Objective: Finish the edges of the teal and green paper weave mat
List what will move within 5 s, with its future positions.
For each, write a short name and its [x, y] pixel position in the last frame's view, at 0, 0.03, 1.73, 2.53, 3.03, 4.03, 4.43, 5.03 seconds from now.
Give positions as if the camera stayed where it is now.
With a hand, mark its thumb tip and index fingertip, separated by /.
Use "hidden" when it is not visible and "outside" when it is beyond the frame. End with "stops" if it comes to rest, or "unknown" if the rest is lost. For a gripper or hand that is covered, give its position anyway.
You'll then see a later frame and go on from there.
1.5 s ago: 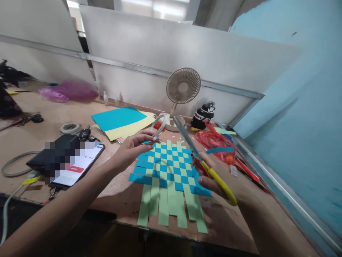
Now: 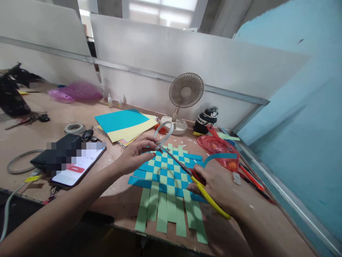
yellow-handled scissors: [196, 180] [196, 180] [226, 171] stops
thin white tape roll: [164, 133] [164, 133] [130, 136] stops
left hand: [156, 154]/[160, 151] [156, 154]/[160, 151] [152, 142]/[156, 140] [158, 156]/[176, 168] [153, 144]/[173, 157] [161, 157]/[167, 149] [160, 157]/[168, 150] [164, 160]/[173, 160]
right hand: [184, 183]/[196, 180] [184, 183]/[196, 180] [224, 158]/[227, 159] [169, 168]/[166, 165] [176, 164]/[172, 159] [172, 167]/[168, 164] [172, 169]/[168, 165] [172, 171]/[168, 168]

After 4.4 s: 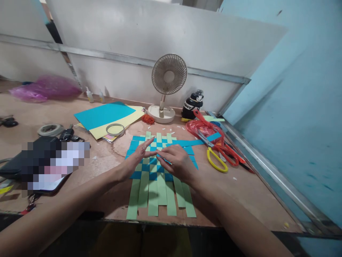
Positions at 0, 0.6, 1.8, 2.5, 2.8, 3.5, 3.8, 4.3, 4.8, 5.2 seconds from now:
small piece of white tape: [157, 152] [157, 154] [157, 156] hidden hidden [142, 146] [156, 156] [154, 153] stops
left hand: [144, 146]/[154, 138] [148, 149]/[160, 148] [147, 166]/[159, 160] [139, 176]/[150, 162] [139, 163]/[145, 153] [139, 156]/[144, 146] [149, 161]/[154, 157] [150, 158]/[156, 157] [151, 160]/[156, 160] [151, 161]/[154, 161]
right hand: [159, 157]/[155, 153] [159, 158]/[155, 156] [159, 161]/[157, 160] [160, 196]/[154, 197] [154, 175]/[145, 173] [189, 159]/[185, 160] [162, 158]/[159, 155] [153, 158]/[151, 154] [155, 160]/[151, 157] [155, 161]/[150, 159]

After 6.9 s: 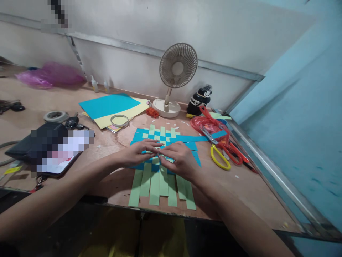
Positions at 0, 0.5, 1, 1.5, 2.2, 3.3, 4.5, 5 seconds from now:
left hand: [156, 156]/[162, 155] [156, 156]/[162, 155] [156, 157]/[163, 155] [156, 157]/[163, 155] [157, 158]/[164, 157] [156, 157]/[162, 159] [155, 153]/[168, 150] [156, 155]/[169, 151]

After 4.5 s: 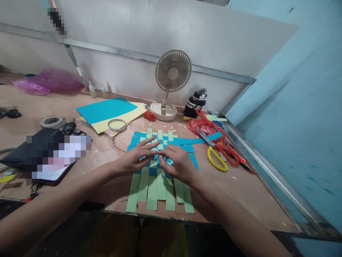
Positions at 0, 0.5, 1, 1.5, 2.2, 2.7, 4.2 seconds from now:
left hand: [152, 156]/[165, 153] [153, 158]/[165, 155] [154, 160]/[167, 155] [154, 160]/[165, 156] [155, 160]/[164, 158] [154, 159]/[163, 155] [139, 166]/[149, 157]
right hand: [160, 156]/[158, 156] [160, 158]/[158, 159] [160, 159]/[160, 162] [162, 158]/[161, 162] [163, 159]/[164, 161] [191, 138]/[191, 141] [143, 199]/[139, 178]

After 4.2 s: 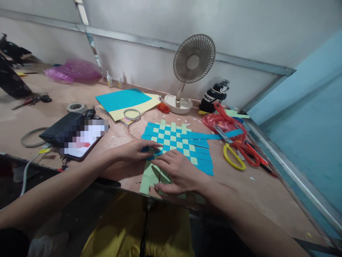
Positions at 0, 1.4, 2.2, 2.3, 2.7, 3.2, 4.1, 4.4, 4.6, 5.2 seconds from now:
light green paper strip: [154, 176] [156, 174] [158, 165] [158, 164] [162, 150] [165, 145] [162, 146] stops
left hand: [153, 154]/[163, 147] [152, 159]/[162, 150] [155, 161]/[163, 153] [157, 159]/[163, 154] [158, 152]/[158, 155] [155, 157]/[161, 151] [150, 181]/[166, 160] [149, 183]/[166, 162] [148, 179]/[163, 162] [169, 177]/[153, 160]
right hand: [157, 184]/[153, 165] [160, 174]/[160, 169] [163, 157]/[162, 158] [164, 155]/[162, 156] [164, 154]/[162, 146] [166, 139]/[170, 146] stops

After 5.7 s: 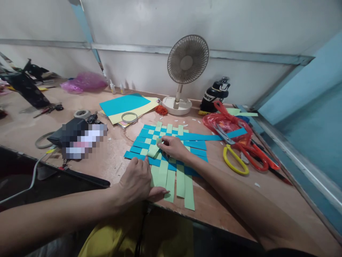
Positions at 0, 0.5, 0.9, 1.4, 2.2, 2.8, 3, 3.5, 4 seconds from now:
right hand: [158, 144]/[162, 148] [159, 143]/[163, 148] [160, 144]/[159, 135] [150, 158]/[152, 152] [150, 159]/[152, 152] [150, 154]/[151, 149] [152, 160]/[154, 163] [150, 159]/[153, 164] [149, 158]/[153, 164]

